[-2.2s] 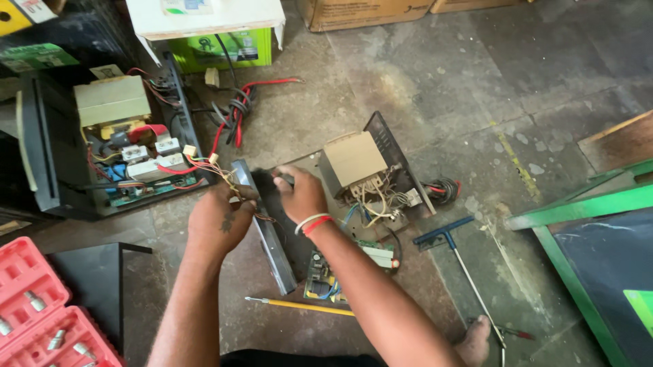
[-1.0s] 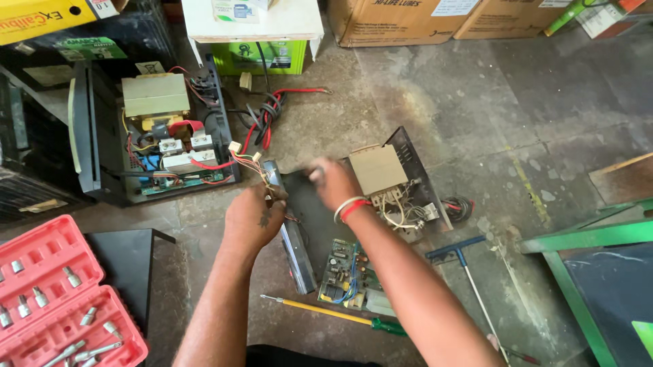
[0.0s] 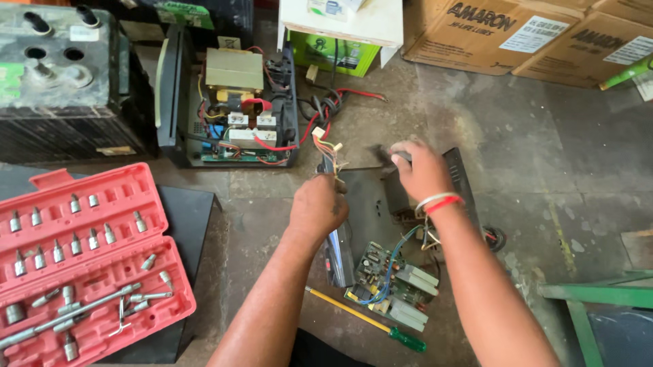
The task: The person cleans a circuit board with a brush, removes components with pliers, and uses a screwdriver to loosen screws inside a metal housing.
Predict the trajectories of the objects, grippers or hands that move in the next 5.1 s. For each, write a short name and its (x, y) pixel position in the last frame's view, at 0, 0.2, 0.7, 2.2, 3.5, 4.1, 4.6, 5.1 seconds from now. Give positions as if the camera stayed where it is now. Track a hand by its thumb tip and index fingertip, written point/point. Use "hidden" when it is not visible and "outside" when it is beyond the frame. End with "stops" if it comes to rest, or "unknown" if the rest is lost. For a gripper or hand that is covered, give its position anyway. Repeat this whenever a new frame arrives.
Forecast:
paint brush with dark handle: (390, 155) (379, 176) (378, 153) (386, 177) (380, 193) (364, 201) (351, 173) (367, 177)
right hand: (398, 160)/(395, 154) (380, 180)/(371, 176) (380, 154)/(376, 151) (384, 178)/(380, 179) (389, 199)/(384, 190) (366, 193)/(363, 190) (356, 168)/(365, 171) (376, 164)/(376, 166)

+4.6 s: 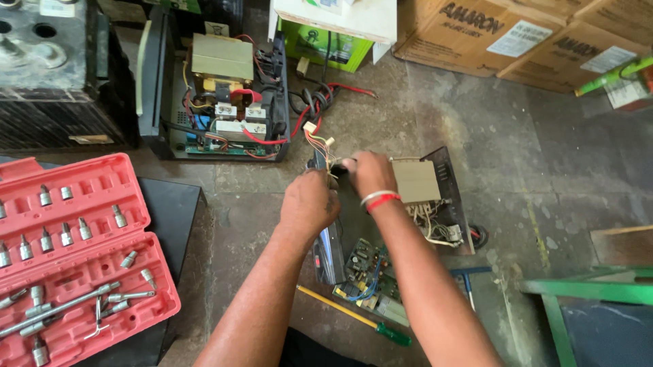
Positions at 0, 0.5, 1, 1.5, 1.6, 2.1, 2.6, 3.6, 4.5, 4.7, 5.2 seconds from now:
paint brush with dark handle: (342, 168) (358, 172) (356, 181) (370, 210) (373, 184) (452, 227) (573, 297) (378, 287) (355, 187) (351, 192) (355, 184)
circuit board with heat sinks: (375, 281) (375, 281) (375, 281) (375, 281) (375, 281) (397, 285) (401, 297) (462, 253) (452, 247) stops
thin wire bundle with white connectors: (322, 153) (323, 151) (325, 148) (322, 148) (323, 147) (351, 186) stops
left hand: (326, 192)/(330, 185) (327, 192)/(331, 186) (331, 190)/(332, 183) (328, 190)/(330, 183) (334, 189)/(331, 181) (379, 272)/(371, 265) (400, 316)/(405, 303) (475, 242)/(452, 229) (468, 256)/(456, 227) (468, 257)/(455, 230) (466, 262)/(459, 236)
right hand: (347, 162)/(356, 166) (367, 159)/(367, 162) (365, 180)/(365, 178) (363, 212)/(366, 205) (378, 194)/(383, 194) (495, 259)/(487, 247) (608, 335)/(592, 322) (379, 289)/(376, 279) (347, 185)/(353, 175) (345, 190)/(348, 180) (348, 185)/(359, 173)

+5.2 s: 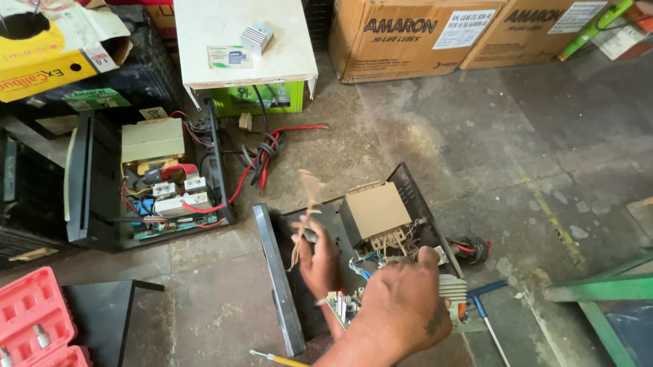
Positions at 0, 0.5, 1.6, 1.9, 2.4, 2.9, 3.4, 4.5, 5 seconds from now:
paint brush with dark handle: (307, 233) (306, 235) (368, 325) (364, 325) (358, 327) (351, 329) hidden hidden hidden
circuit board with heat sinks: (396, 306) (392, 305) (404, 290) (398, 291) (401, 290) (402, 286) (404, 286) (405, 294) (402, 292)
left hand: (435, 306)/(421, 274) (432, 306)/(418, 274) (425, 290)/(423, 252) (423, 290)/(419, 253) (428, 288)/(426, 250) (427, 289)/(428, 256) (425, 285)/(419, 255) (431, 289)/(423, 259) (428, 290)/(420, 261)
right hand: (301, 237)/(309, 221) (300, 236)/(305, 227) (354, 329)/(355, 322) (326, 344)/(329, 336) (337, 344)/(337, 328) (349, 363)/(341, 339) (395, 334)/(383, 307) (427, 343)/(415, 327) (426, 345)/(417, 326)

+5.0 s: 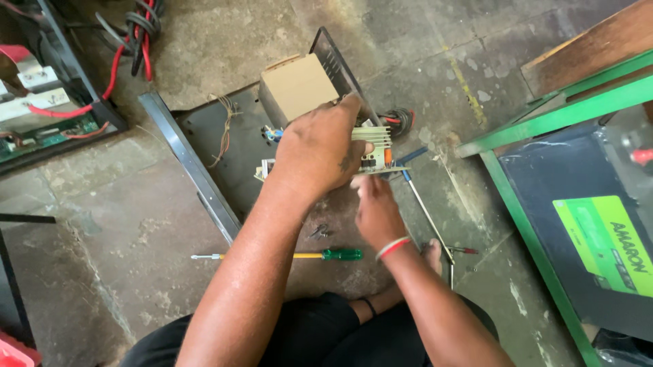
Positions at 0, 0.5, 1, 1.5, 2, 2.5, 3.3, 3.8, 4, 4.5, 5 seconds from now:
paint brush with dark handle: hidden hidden hidden (324, 183) (337, 192) (318, 198) (325, 204) (337, 192) (341, 188) hidden hidden
right hand: (363, 206)/(354, 192) (331, 216)/(322, 198) (338, 214)/(326, 190) (342, 212)/(329, 195) (342, 214)/(339, 199) (303, 238)/(301, 218) (315, 215)/(313, 196) (312, 213)/(313, 176) (334, 194)/(337, 178) (306, 219)/(307, 189) (310, 201)/(316, 171)

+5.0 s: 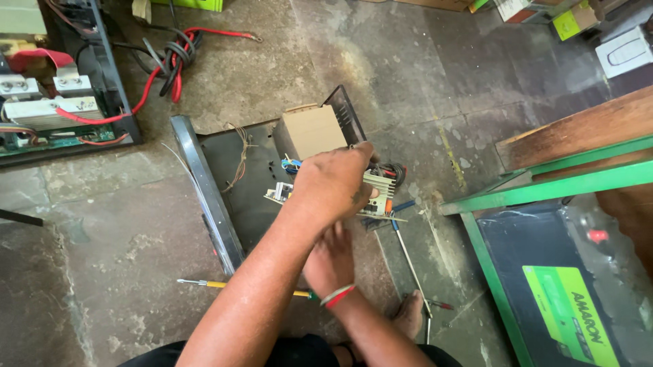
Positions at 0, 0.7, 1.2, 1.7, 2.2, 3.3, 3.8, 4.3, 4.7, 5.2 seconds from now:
paint brush with dark handle: hidden hidden (365, 272) (351, 259) (356, 250) (358, 180) (364, 175) (355, 178) (363, 174) (364, 175)
circuit board with heat sinks: (339, 198) (341, 198) (315, 218) (290, 238) (298, 245) (281, 242) stops
left hand: (373, 193)/(364, 163) (374, 192)/(366, 161) (334, 218)/(343, 183) (295, 260)/(316, 238) (304, 269)/(323, 253) (317, 263)/(315, 255) (317, 268)/(316, 256) stops
right hand: (303, 236)/(313, 209) (314, 231)/(322, 213) (375, 287)/(363, 270) (359, 266)/(355, 257) (357, 258)/(361, 248) (351, 190)/(357, 171) (356, 179)/(362, 170) stops

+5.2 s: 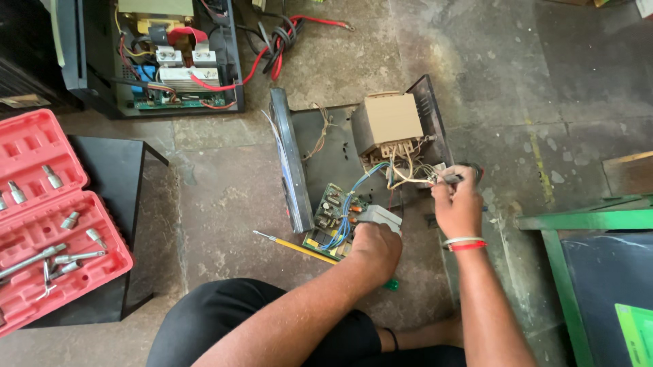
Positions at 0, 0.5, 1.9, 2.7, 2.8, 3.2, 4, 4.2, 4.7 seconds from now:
paint brush with dark handle: (448, 179) (445, 196) (435, 219) (440, 208) (445, 211) (439, 207) (443, 208) (454, 213) (451, 215)
circuit board with heat sinks: (354, 225) (354, 236) (392, 201) (390, 195) (390, 199) (394, 196) stops
left hand: (387, 259)/(387, 245) (391, 258)/(391, 237) (398, 173)/(397, 155) (401, 168)/(400, 151) stops
right hand: (438, 185)/(445, 177) (451, 197)/(454, 192) (437, 224)/(442, 214) (440, 207)/(449, 203) (442, 207)/(449, 203) (436, 203)/(442, 209) (444, 202)/(441, 202) (463, 210)/(463, 207) (444, 210)/(444, 206)

